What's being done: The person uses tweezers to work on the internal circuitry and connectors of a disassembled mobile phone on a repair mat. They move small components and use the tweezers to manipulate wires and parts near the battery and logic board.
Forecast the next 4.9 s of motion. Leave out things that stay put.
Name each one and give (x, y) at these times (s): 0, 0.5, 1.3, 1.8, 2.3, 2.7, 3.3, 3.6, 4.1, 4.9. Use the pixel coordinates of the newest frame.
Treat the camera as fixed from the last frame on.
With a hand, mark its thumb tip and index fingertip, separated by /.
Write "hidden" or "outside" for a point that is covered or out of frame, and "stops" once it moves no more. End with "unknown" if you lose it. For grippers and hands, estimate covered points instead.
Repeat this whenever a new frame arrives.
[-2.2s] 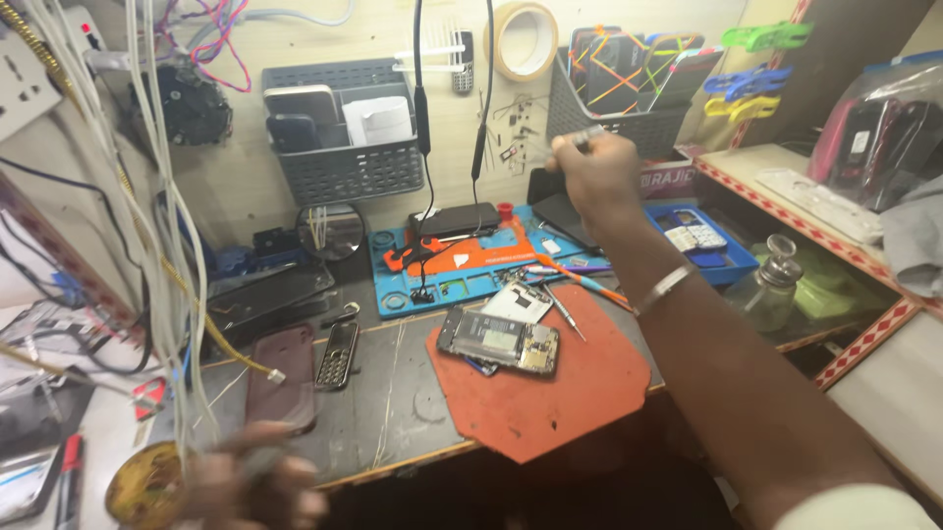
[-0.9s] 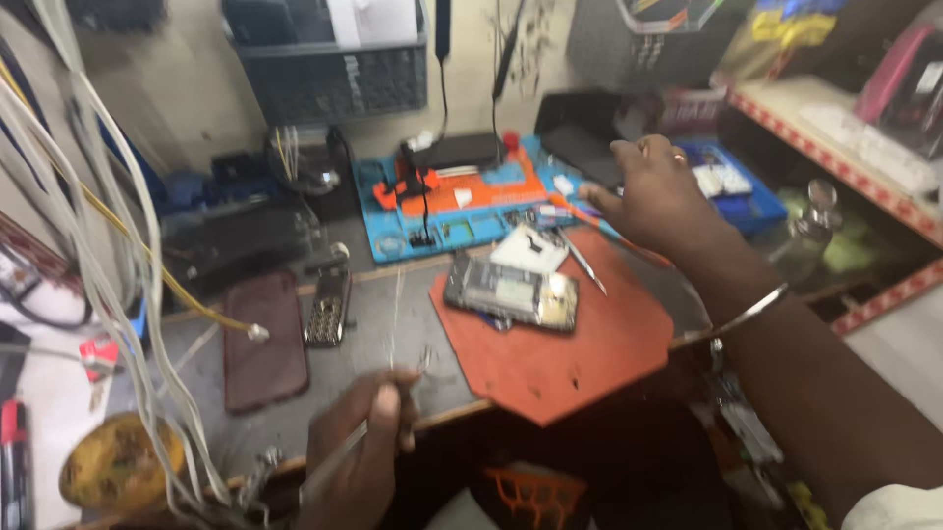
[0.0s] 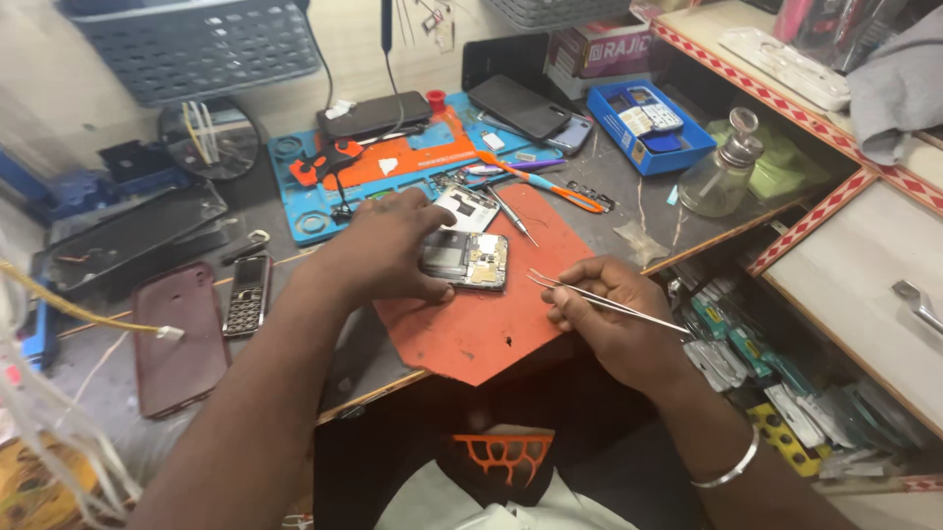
metal curved-tip tweezers: (607, 303) (607, 274) (593, 311) (577, 336) (566, 342) (571, 328) (581, 297) (576, 281) (567, 264) (581, 319)
opened smartphone with exposed battery and logic board: (446, 258) (452, 289) (427, 307) (430, 308) stops
left hand: (442, 301)/(448, 225) (446, 334)/(450, 262) (463, 339)/(428, 280) (462, 331)/(441, 273) stops
right hand: (563, 298)/(563, 283) (571, 256)/(557, 245) (545, 299)/(544, 287) (531, 329)/(533, 312) (519, 325)/(526, 312) (517, 320)/(523, 312) (529, 310)/(530, 303) (532, 304)/(532, 296) (529, 300)/(529, 290) (529, 316)/(527, 304)

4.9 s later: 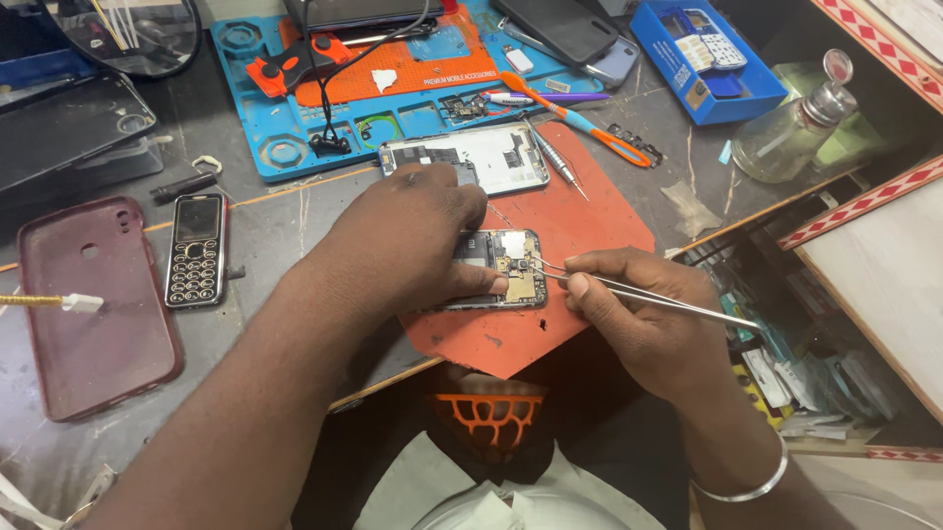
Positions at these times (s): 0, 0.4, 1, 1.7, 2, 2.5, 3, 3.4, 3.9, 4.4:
metal curved-tip tweezers: (645, 296) (633, 302) (615, 331) (636, 276) (639, 257) (635, 223) (606, 184) (570, 172) (560, 180) (574, 178)
left hand: (494, 294)/(461, 227) (496, 292)/(466, 224) (493, 292)/(466, 224) (494, 293)/(461, 224) (493, 295)/(460, 226) (492, 296)/(462, 227) (496, 298)/(464, 226) (518, 234)/(476, 183) (602, 132)/(595, 50) (643, 125)/(660, 106)
right hand: (580, 286)/(574, 269) (571, 286)/(567, 270) (552, 293)/(562, 286) (569, 281)/(569, 267) (575, 278)/(577, 264) (580, 266)/(571, 252) (571, 250)/(555, 240) (556, 244)/(539, 233) (552, 240)/(539, 225) (553, 239)/(540, 219)

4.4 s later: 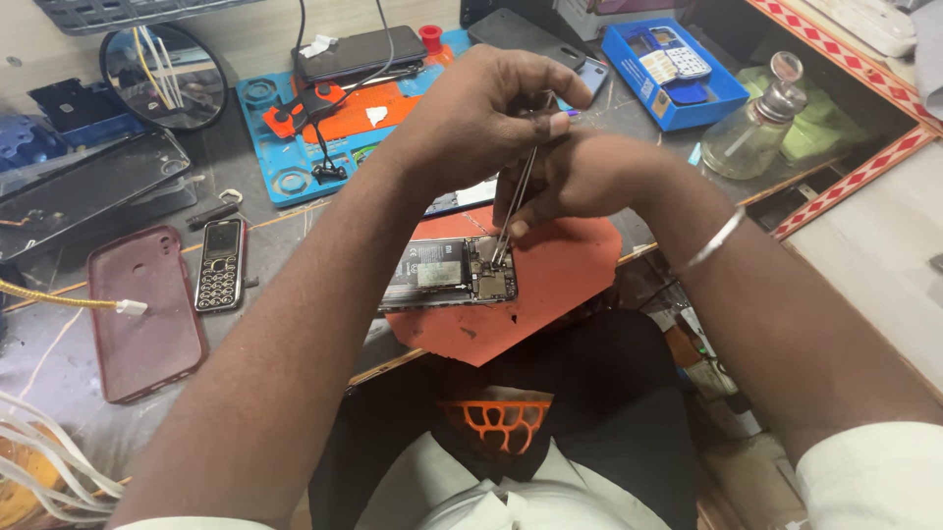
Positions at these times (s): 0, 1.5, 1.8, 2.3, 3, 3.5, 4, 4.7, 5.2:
metal curved-tip tweezers: (525, 177) (486, 170) (488, 170) (484, 174) (451, 284) (442, 278) (445, 279) (454, 277) (455, 280)
left hand: (570, 124)/(584, 107) (493, 128)/(501, 138) (496, 127)/(499, 139) (491, 128)/(487, 139) (426, 284)/(411, 258) (412, 293)/(422, 264) (422, 298)/(421, 283) (426, 294)/(425, 286) (435, 293)/(418, 293)
right hand: (516, 234)/(507, 219) (513, 262)/(527, 264) (492, 225)/(509, 230) (492, 226)/(501, 226) (519, 297)/(514, 286) (556, 226)/(548, 206) (552, 238)/(551, 217) stops

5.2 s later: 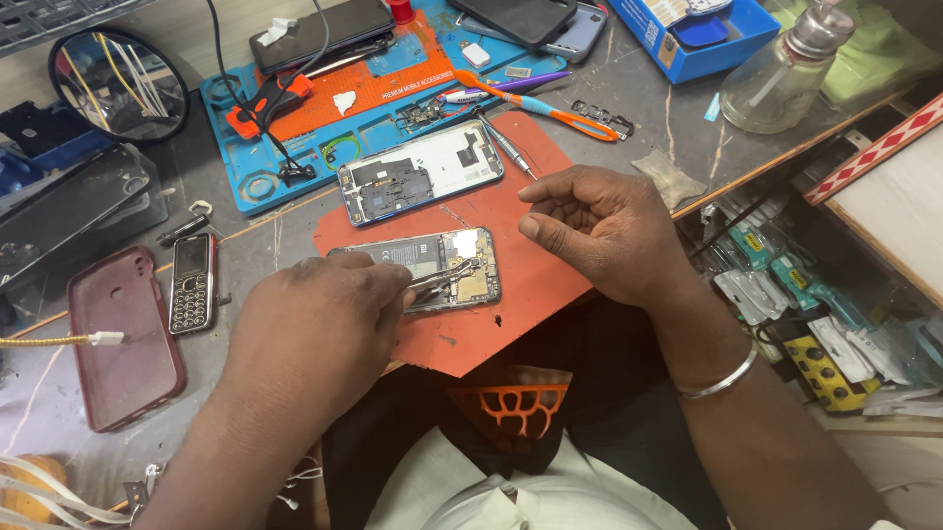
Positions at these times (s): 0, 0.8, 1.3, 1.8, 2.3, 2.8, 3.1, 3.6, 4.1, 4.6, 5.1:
metal curved-tip tweezers: (421, 283) (465, 276) (483, 311) (503, 348) (524, 386) (543, 361) (515, 364) (497, 372) (471, 380) (468, 381) (459, 377)
left hand: (399, 299)/(384, 299) (423, 333)/(419, 339) (464, 368)/(456, 342) (467, 354)/(471, 342) (377, 237)/(384, 241) (440, 248)/(454, 229) (437, 221)/(435, 204) (438, 226)/(436, 214) stops
right hand: (530, 226)/(527, 201) (512, 268)/(504, 238) (475, 317)/(459, 279) (456, 338)/(471, 333) (484, 317)/(492, 311) (491, 315)/(502, 296) (477, 316)/(483, 297) (464, 315)/(467, 302) (450, 317)/(453, 307) (449, 316)/(453, 313) (443, 314)/(450, 315)

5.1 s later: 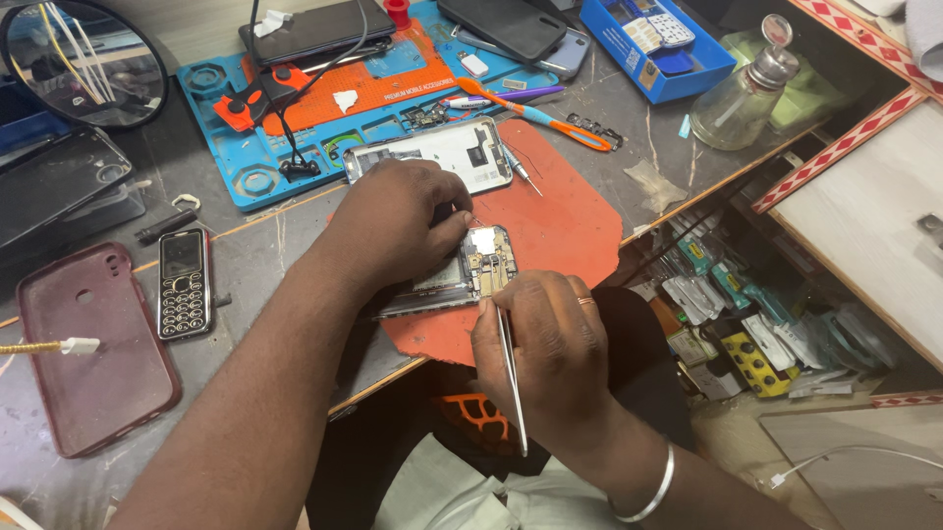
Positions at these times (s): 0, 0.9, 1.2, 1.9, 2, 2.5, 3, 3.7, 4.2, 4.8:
metal curved-tip tweezers: (510, 368) (540, 359) (563, 346) (585, 321) (590, 313) (603, 286) (603, 281) (604, 249) (579, 183) (604, 237)
right hand: (487, 308)/(501, 308) (500, 305)/(518, 308) (512, 302)/(533, 308) (530, 306)/(540, 292) (535, 299)/(542, 287) (545, 292)/(545, 276) (545, 290)/(541, 271) (545, 272)/(544, 258) (539, 242)/(530, 229) (543, 268)/(537, 251)

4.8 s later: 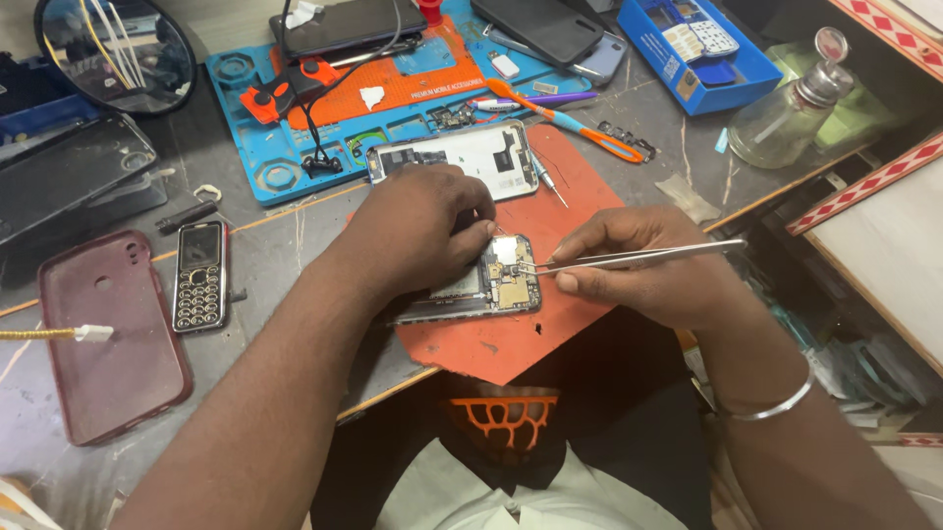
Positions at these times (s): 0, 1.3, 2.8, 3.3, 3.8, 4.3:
metal curved-tip tweezers: (634, 256) (624, 230) (557, 190) (514, 166) (624, 167) (654, 318)
left hand: (486, 234)/(477, 226) (485, 233)/(477, 224) (490, 236)/(478, 226) (479, 229)/(480, 219) (487, 232)/(477, 212) (493, 318)/(468, 246)
right hand: (567, 284)/(562, 265) (567, 271)/(564, 253) (556, 244)/(536, 232) (531, 236)/(508, 230) (574, 226)/(578, 203) (591, 302)/(594, 280)

